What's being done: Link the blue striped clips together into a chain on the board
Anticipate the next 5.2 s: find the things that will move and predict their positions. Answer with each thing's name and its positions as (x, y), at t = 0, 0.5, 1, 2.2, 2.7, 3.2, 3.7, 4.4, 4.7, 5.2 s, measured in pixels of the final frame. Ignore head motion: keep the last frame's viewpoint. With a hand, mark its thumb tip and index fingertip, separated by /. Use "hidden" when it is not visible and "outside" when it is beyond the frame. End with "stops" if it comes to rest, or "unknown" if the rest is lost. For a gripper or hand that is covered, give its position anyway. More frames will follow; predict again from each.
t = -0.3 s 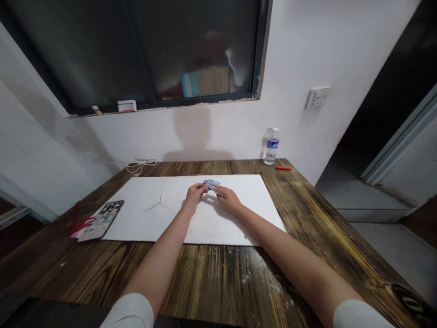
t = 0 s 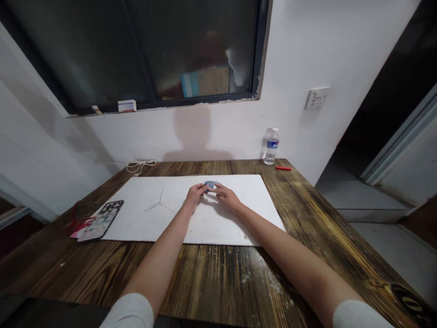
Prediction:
blue striped clip: (210, 184) (213, 187) (214, 189) (203, 182) (200, 181) (200, 182) (200, 182) (200, 182) (200, 181) (213, 188)
blue striped clip: (217, 183) (217, 183) (217, 183) (217, 183) (216, 187) (215, 189) (214, 194) (216, 197) (216, 197) (214, 193)
left hand: (210, 186)/(209, 188) (213, 188)/(211, 192) (215, 190)/(213, 194) (203, 182)/(202, 185) (200, 180)/(199, 184) (201, 180)/(199, 183) (201, 180)/(199, 183) (201, 180)/(200, 184) (202, 180)/(200, 184) (214, 188)/(211, 190)
right hand: (217, 196)/(209, 188) (216, 192)/(212, 193) (216, 190)/(216, 196) (212, 199)/(215, 190) (216, 195)/(215, 191) (218, 196)/(215, 196) (219, 195)/(215, 196) (214, 199)/(214, 195) (215, 199)/(216, 195) (216, 189)/(219, 190)

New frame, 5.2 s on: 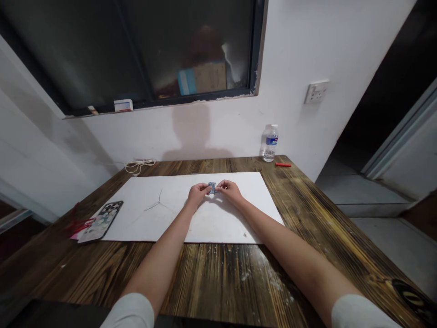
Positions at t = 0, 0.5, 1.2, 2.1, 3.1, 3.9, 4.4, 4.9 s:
blue striped clip: (212, 187) (214, 187) (222, 181) (223, 180) (223, 181) (223, 182) (223, 184) (223, 185)
left hand: (213, 187)/(210, 189) (216, 190)/(212, 192) (212, 193)/(208, 186) (216, 197)/(217, 196) (211, 197)/(215, 199) stops
right hand: (215, 188)/(218, 189) (214, 188)/(218, 187) (221, 181)/(226, 185) (223, 179)/(227, 185) (222, 179)/(226, 185) (222, 179)/(227, 185) (221, 182)/(226, 186) (220, 185)/(225, 187)

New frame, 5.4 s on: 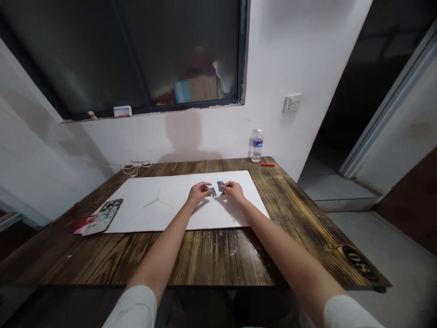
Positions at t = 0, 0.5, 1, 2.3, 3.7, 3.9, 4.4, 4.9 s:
blue striped clip: (221, 186) (216, 190) (217, 192) (216, 194) (217, 193) (216, 194) stops
left hand: (214, 192)/(212, 186) (215, 193)/(212, 187) (217, 194)/(214, 195) (216, 195)/(212, 197) stops
right hand: (218, 186)/(224, 188) (215, 194)/(219, 195) (216, 193)/(219, 193) (216, 194)/(219, 196) (215, 194)/(218, 195) (215, 195)/(218, 196) (215, 197)/(218, 197) (216, 199)/(217, 199)

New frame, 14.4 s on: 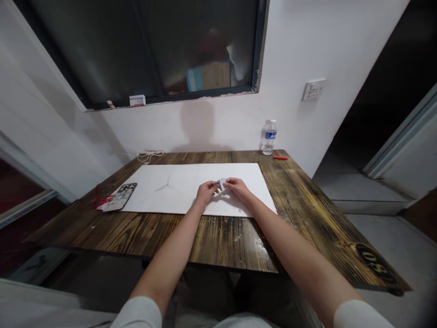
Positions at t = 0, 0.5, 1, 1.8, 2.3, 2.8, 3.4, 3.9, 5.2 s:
right hand: (222, 184)/(224, 186) (223, 182)/(226, 183) (222, 183)/(226, 184) (222, 184)/(223, 185) (221, 184)/(224, 185) (221, 183)/(223, 186) (222, 194)/(217, 189) (224, 203)/(220, 197) (225, 195)/(220, 193)

